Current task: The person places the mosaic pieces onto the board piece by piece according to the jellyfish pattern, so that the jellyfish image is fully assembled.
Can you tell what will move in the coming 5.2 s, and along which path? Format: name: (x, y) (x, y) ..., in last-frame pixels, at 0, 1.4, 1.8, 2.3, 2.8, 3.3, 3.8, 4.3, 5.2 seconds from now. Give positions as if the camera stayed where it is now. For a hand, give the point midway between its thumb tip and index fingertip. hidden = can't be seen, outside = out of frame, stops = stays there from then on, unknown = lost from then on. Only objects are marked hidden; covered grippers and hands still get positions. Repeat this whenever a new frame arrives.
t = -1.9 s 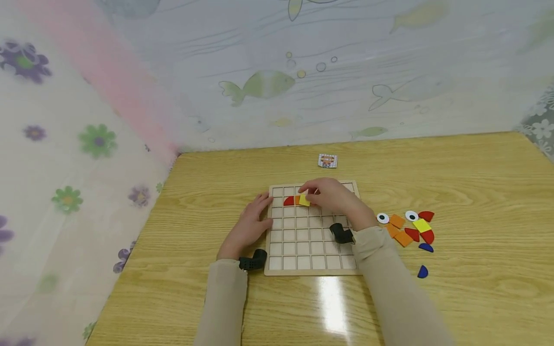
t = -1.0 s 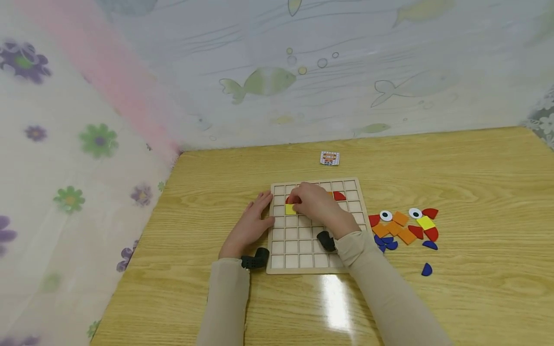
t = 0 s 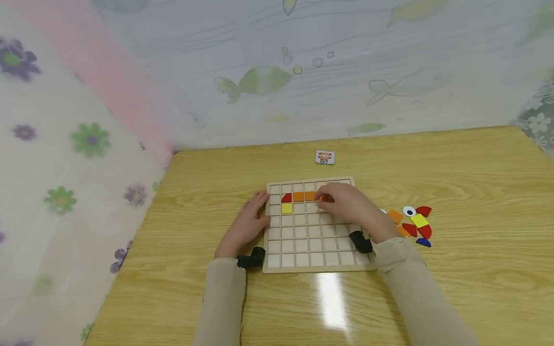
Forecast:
round white eye tile: hidden (379, 213) (379, 213) (379, 206) (369, 201) (344, 200) (322, 201) (306, 205) (298, 208)
right hand: (314, 204) (373, 213) (375, 213) (373, 207) (362, 201) (340, 196) (316, 197) (302, 201) (294, 204)

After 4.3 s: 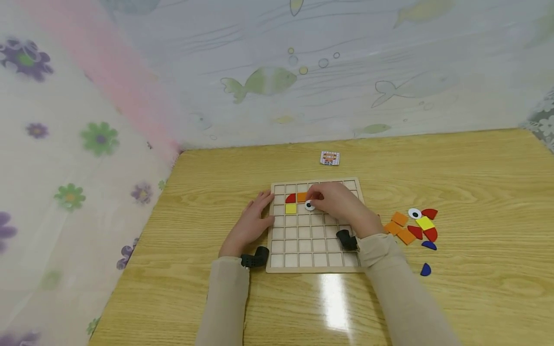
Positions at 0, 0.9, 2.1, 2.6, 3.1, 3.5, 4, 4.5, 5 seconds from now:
round white eye tile: (415, 213) (415, 213) (415, 213) (414, 213) (414, 214) (404, 209) (399, 206) (392, 201) (374, 200)
right hand: (306, 202) (298, 205) (345, 207) (383, 203) (407, 210) (398, 208) (393, 206) (386, 200) (368, 197)

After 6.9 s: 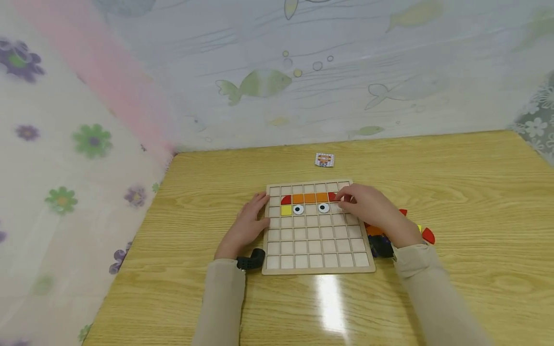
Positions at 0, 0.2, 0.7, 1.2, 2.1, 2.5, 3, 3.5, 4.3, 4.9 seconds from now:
yellow square tile: (420, 228) (420, 228) (420, 228) (420, 228) (415, 228) (415, 220) (415, 216) (410, 208) (366, 202) (351, 197)
right hand: (335, 204) (345, 205) (376, 199) (394, 210) (406, 222) (407, 221) (406, 218) (401, 205) (361, 196) (347, 192)

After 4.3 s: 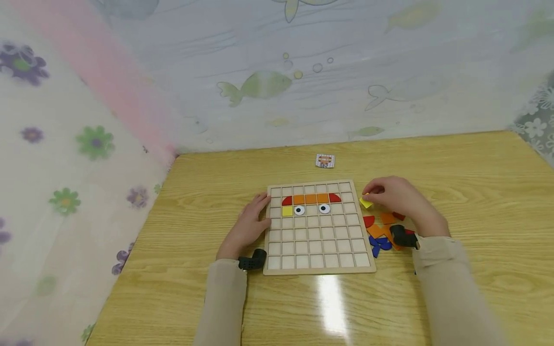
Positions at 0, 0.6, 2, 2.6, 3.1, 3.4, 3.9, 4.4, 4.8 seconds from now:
yellow square tile: (366, 203) (351, 197) (337, 207) stops
red quarter-circle tile: (399, 216) (399, 216) (399, 216) (399, 216) (399, 216) (399, 216) (399, 211) (397, 207) (387, 205)
right hand: (361, 196) (348, 193) (333, 206) (339, 196) (367, 199) (384, 206) (394, 215) (392, 206) (382, 202)

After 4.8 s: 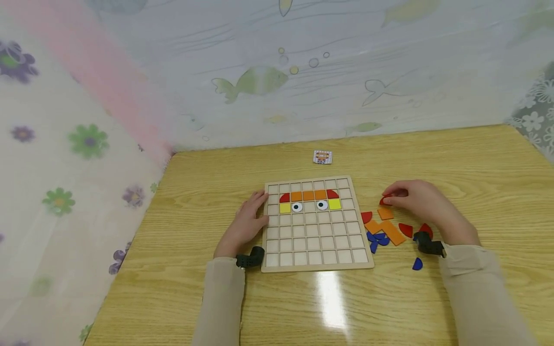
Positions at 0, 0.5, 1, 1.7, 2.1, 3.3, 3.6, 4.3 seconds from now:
red quarter-circle tile: (385, 201) (353, 199) (324, 206) (295, 212) (285, 215) stops
right hand: (380, 199) (351, 197) (321, 204) (293, 211) (281, 215) (281, 221) (281, 220) (301, 213)

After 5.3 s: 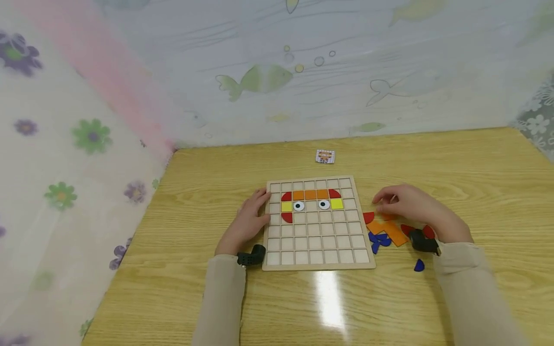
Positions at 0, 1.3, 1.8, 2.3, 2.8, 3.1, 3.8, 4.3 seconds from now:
orange square tile: (387, 214) (387, 204) (372, 199) (351, 199) (331, 201) (322, 205) (301, 216) (299, 217)
right hand: (372, 206) (382, 205) (365, 196) (344, 196) (324, 197) (317, 201) (300, 211) (298, 214)

